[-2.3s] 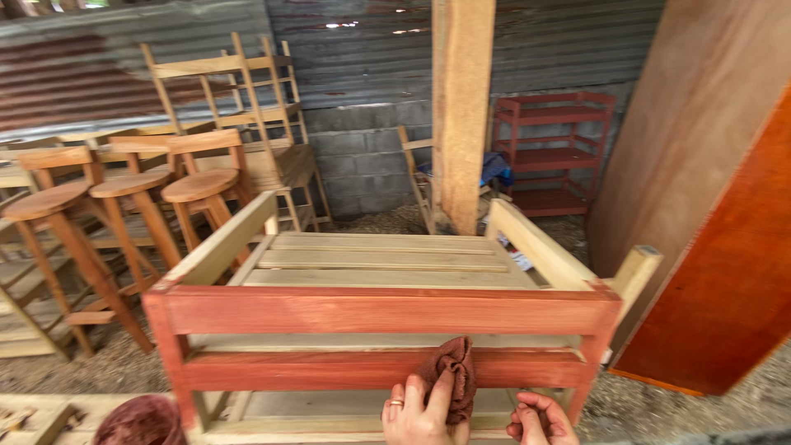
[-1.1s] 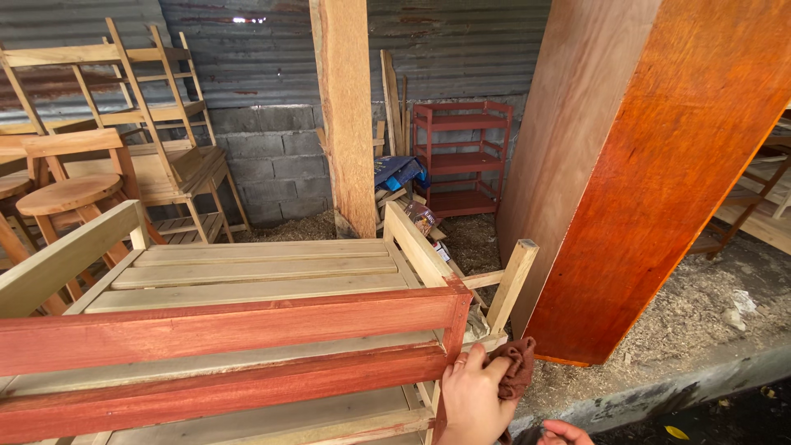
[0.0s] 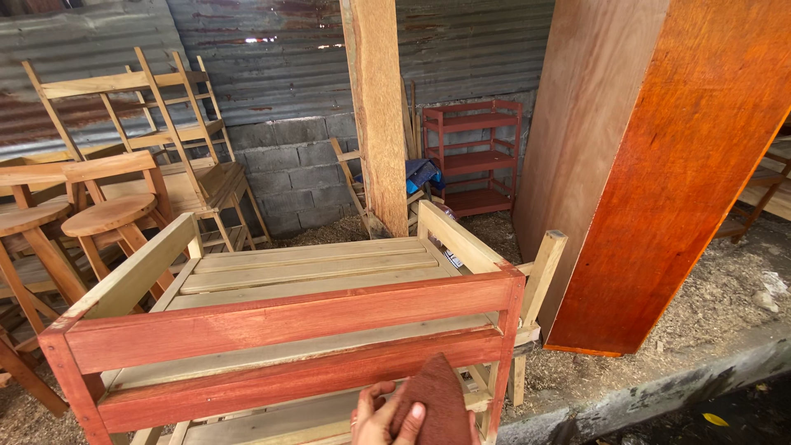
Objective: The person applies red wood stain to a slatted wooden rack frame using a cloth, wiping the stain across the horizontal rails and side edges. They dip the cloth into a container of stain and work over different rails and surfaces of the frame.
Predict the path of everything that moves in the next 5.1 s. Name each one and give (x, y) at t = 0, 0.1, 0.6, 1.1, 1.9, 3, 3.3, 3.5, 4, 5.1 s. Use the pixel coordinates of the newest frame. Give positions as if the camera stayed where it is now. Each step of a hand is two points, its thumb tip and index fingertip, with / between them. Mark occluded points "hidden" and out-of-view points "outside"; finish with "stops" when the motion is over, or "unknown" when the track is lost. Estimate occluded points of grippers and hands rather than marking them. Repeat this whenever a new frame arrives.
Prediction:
reddish-brown staining cloth: (435, 402) (419, 398) (432, 404) (417, 410) (416, 418) (508, 295) (380, 310) (284, 326) (24, 399) (487, 303)
left hand: (421, 410)/(406, 379) (402, 393)/(387, 371) (389, 403)/(353, 383) (406, 409)/(401, 381) (390, 391)/(376, 401) (336, 386)/(335, 381) (276, 393)/(273, 388) (216, 411)/(212, 404) outside (362, 374)/(343, 355)
right hand: (429, 393)/(404, 381) (432, 392)/(407, 377) (470, 392)/(462, 369) (434, 420)/(442, 418) (428, 403)/(412, 381) (482, 321)/(516, 289) (357, 342)/(380, 302) (262, 361)/(276, 319) outside/(18, 388) (471, 329)/(486, 294)

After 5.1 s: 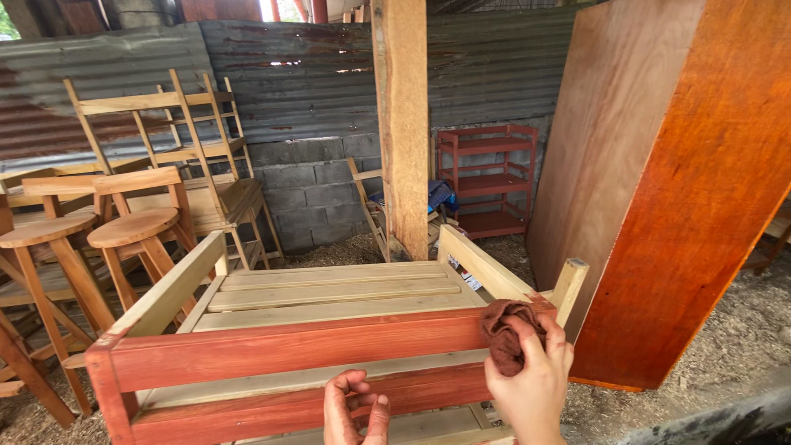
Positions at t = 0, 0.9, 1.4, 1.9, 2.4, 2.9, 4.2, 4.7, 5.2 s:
reddish-brown staining cloth: (512, 331) (571, 344) (535, 401) outside outside outside outside outside outside
left hand: (380, 398)/(362, 378) (429, 435)/(423, 418) outside outside outside outside outside outside outside
right hand: (494, 357)/(511, 322) (555, 358)/(590, 328) (519, 426)/(544, 390) outside outside outside outside outside outside

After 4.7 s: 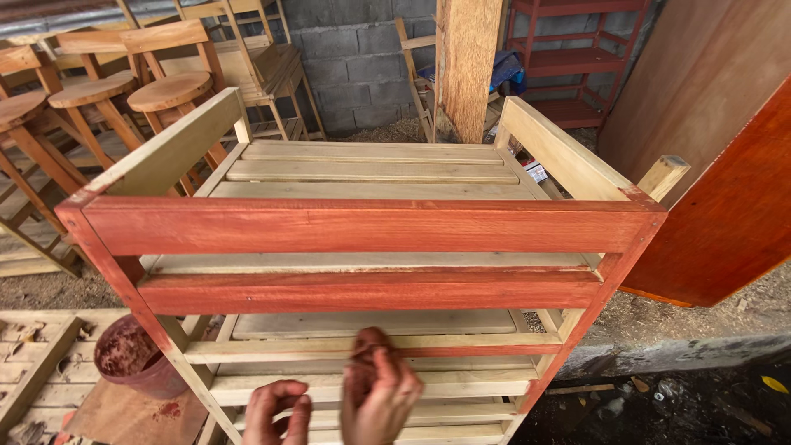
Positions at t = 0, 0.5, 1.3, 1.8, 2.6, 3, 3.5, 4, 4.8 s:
reddish-brown staining cloth: (368, 358) (453, 365) (515, 364) (318, 360) (212, 350) (301, 349) (478, 352) (351, 350) (237, 354)
left hand: (304, 398)/(299, 392) (349, 362)/(342, 354) (322, 366)/(315, 358) (197, 413)/(181, 410) (156, 422)/(136, 419) (195, 397)/(182, 392) (251, 373)/(240, 369) (229, 375)/(219, 371) (173, 393)/(159, 389)
right hand: (348, 368)/(384, 351) (439, 370)/(473, 353) (496, 359)/(538, 365) (293, 372)/(325, 357) (210, 376)/(194, 358) (305, 368)/(289, 359) (475, 374)/(465, 354) (338, 373)/(332, 360) (239, 380)/(227, 350)

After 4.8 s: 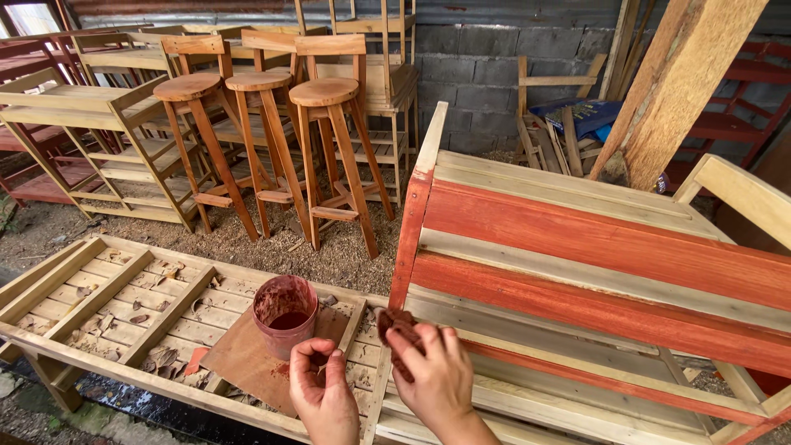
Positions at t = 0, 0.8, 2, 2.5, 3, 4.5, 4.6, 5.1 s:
reddish-brown staining cloth: (399, 334) (397, 331) (388, 418) (424, 382) (408, 382) (389, 442) outside outside
left hand: (338, 353)/(329, 346) (338, 379)/(330, 372) (317, 363)/(314, 360) (313, 370)/(305, 367) (350, 398)/(346, 395) outside/(327, 438) outside outside
right hand: (396, 358)/(394, 328) (381, 347)/(401, 318) (374, 416)/(397, 401) (417, 375)/(437, 375) (388, 387)/(399, 376) (380, 438)/(402, 435) outside outside

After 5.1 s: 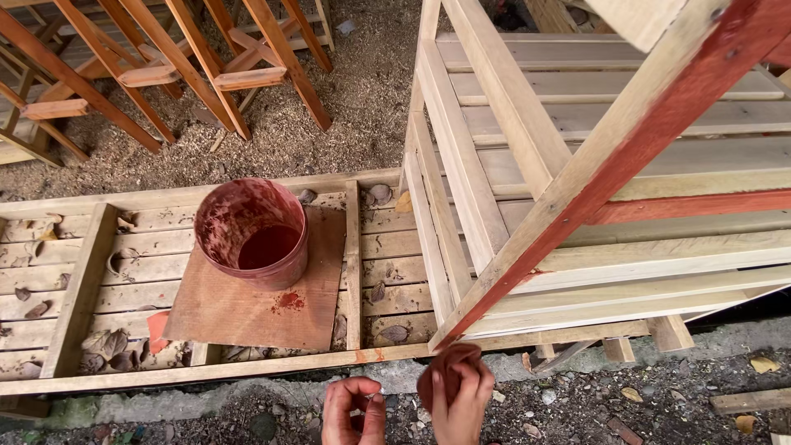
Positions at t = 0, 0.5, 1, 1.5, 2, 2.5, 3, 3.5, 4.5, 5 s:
reddish-brown staining cloth: (446, 375) (433, 392) (427, 386) (446, 372) (472, 287) (554, 89) (654, 131) (529, 248) (594, 308) (605, 278)
left hand: (376, 396)/(372, 393) (356, 408)/(351, 408) (380, 405)/(374, 398) (386, 390)/(382, 389) (415, 303)/(411, 299) (434, 226)/(426, 218) (460, 204)/(456, 194) (503, 205)/(511, 191) (603, 326)/(547, 271) (606, 290)/(568, 221)
right hand: (434, 368)/(457, 353) (424, 382)/(441, 366) (424, 367)/(433, 356) (448, 357)/(460, 346) (474, 272)/(490, 257) (570, 29)/outside (757, 65)/(748, 31) (560, 232)/(557, 201) (650, 257)/(640, 251) (689, 244)/(678, 235)

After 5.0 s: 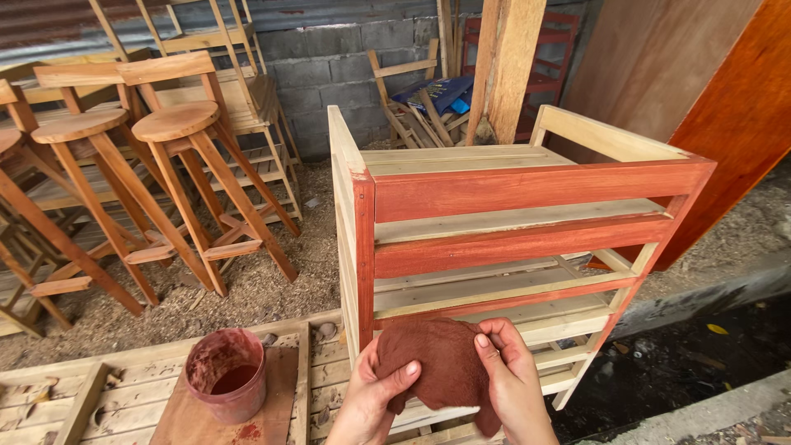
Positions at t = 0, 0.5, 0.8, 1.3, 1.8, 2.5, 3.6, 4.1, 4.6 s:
reddish-brown staining cloth: (435, 365) (445, 363) (450, 356) (500, 343) (439, 348) (451, 346) (374, 335) (362, 340) (371, 332)
left hand: (417, 367)/(411, 333) (450, 362)/(457, 311) (436, 329)/(444, 302) (466, 353)/(453, 336) (383, 359)/(392, 360) (397, 325)/(400, 322) (333, 324)/(327, 299) (329, 332)/(320, 307) (317, 331)/(298, 312)
right hand: (480, 340)/(476, 335) (473, 370)/(472, 323) (478, 385)/(452, 337) (516, 337)/(495, 285) (431, 349)/(425, 320) (483, 330)/(471, 309) (362, 349)/(364, 319) (353, 344)/(354, 311) (371, 359)/(365, 324)

